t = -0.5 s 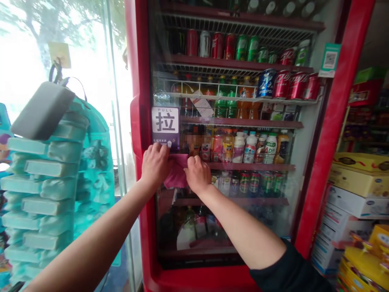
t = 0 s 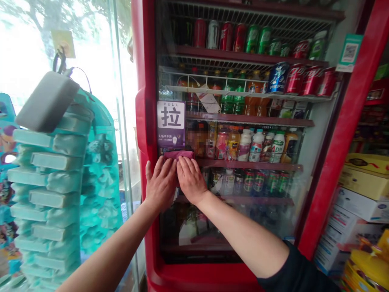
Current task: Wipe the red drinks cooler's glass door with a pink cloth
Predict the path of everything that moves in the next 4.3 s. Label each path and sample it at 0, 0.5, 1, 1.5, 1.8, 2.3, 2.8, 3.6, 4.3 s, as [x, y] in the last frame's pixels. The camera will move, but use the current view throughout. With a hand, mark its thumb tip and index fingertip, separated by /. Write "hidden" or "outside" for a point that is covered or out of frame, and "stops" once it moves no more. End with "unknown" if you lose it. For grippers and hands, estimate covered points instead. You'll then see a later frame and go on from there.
pink cloth: [178, 163] [172, 161] [209, 163] [181, 163] [205, 164] [215, 167] [241, 164] [253, 166] [267, 169]
left hand: [174, 174]/[176, 161] [166, 174]/[166, 159] [202, 175]/[203, 160] [172, 172]/[171, 157] [190, 172]/[188, 157] [204, 175]/[200, 159] [211, 178]/[211, 158] [235, 179]/[239, 160] [249, 180]/[258, 160]
right hand: [181, 172]/[177, 161] [167, 176]/[166, 159] [205, 176]/[205, 160] [170, 175]/[171, 157] [194, 175]/[198, 157] [204, 175]/[208, 159] [227, 172]/[234, 156] [241, 175]/[245, 159] [256, 178]/[261, 163]

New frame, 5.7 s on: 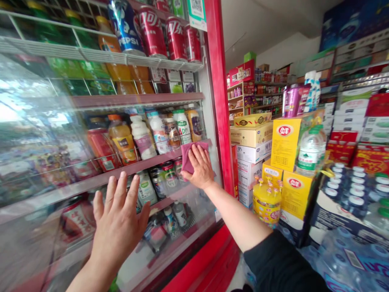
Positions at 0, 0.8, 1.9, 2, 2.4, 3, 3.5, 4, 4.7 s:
pink cloth: [194, 157] [154, 184] outside outside outside [4, 285] [129, 205] [134, 203] [208, 164]
left hand: [147, 201]/[138, 176] [133, 223]/[118, 198] outside outside outside unknown
right hand: [181, 171]/[189, 151] [147, 206]/[145, 184] outside outside outside outside [115, 230]/[110, 210] [117, 226]/[119, 201] [197, 175]/[207, 159]

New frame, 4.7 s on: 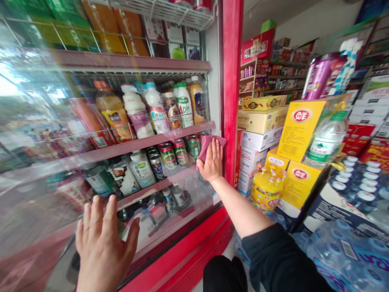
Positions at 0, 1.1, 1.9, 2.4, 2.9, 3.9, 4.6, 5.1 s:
pink cloth: [211, 148] [200, 138] [210, 106] [105, 108] [144, 117] outside outside outside
right hand: [199, 159]/[211, 142] [190, 139]/[211, 133] [197, 112]/[216, 99] [77, 129]/[89, 91] [128, 137]/[131, 106] outside outside outside

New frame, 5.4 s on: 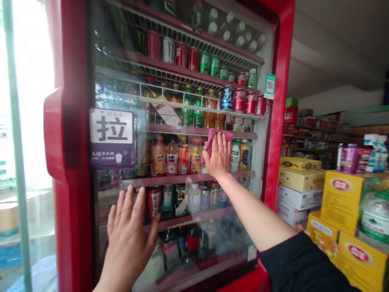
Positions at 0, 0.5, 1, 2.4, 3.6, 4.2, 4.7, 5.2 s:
pink cloth: [218, 144] [167, 150] [237, 144] [264, 157] [172, 196] [117, 227] [182, 219] [208, 215]
left hand: [156, 213]/[146, 188] [164, 215]/[151, 184] [206, 195]/[203, 172] [225, 198]/[220, 174] [140, 257]/[121, 234] outside/[86, 265] [168, 254]/[156, 228] [183, 252]/[172, 226]
right hand: [204, 151]/[213, 134] [157, 167]/[153, 146] [224, 151]/[232, 135] [252, 163]/[261, 150] [156, 212]/[161, 192] [99, 253]/[96, 232] [173, 238]/[171, 221] [196, 229]/[198, 213]

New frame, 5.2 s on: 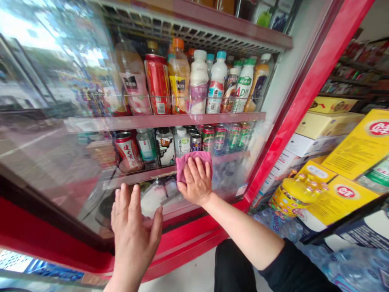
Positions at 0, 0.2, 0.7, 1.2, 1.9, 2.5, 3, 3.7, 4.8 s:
pink cloth: [194, 167] [160, 176] [197, 164] [249, 149] [230, 167] [221, 167] [192, 179] [92, 209] [53, 154]
left hand: [159, 208]/[137, 185] [157, 209]/[135, 184] [194, 199]/[183, 175] [210, 199]/[204, 175] [190, 209]/[178, 183] [163, 221]/[147, 197] [119, 240]/[91, 222] [55, 291]/outside outside/[25, 278]
right hand: [178, 182]/[181, 165] [151, 196]/[145, 178] [189, 181]/[183, 165] [237, 160]/[242, 143] [219, 168]/[237, 160] [208, 179]/[209, 166] [178, 194]/[181, 181] [77, 233]/[56, 222] [44, 187]/outside

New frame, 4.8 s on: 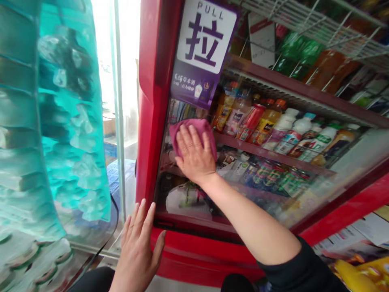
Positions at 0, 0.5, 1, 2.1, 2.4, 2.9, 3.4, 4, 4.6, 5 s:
pink cloth: [193, 142] [259, 155] [194, 143] [266, 139] [208, 125] [219, 123] [274, 147] [263, 160] [260, 175] [255, 175]
left hand: [162, 228]/[156, 203] [171, 224]/[164, 197] [165, 212]/[154, 183] [199, 194]/[194, 165] [203, 161]/[201, 125] [218, 151]/[217, 123] [274, 162]/[284, 137] [264, 173]/[272, 153] [258, 189]/[267, 168] [255, 188]/[264, 170]
right hand: [176, 157]/[176, 133] [235, 164]/[245, 147] [179, 158]/[178, 136] [240, 144]/[262, 127] [186, 138]/[194, 115] [223, 143]/[215, 126] [290, 196]/[287, 184] [289, 221]/[302, 207] [294, 222]/[308, 211] [284, 220]/[295, 208]

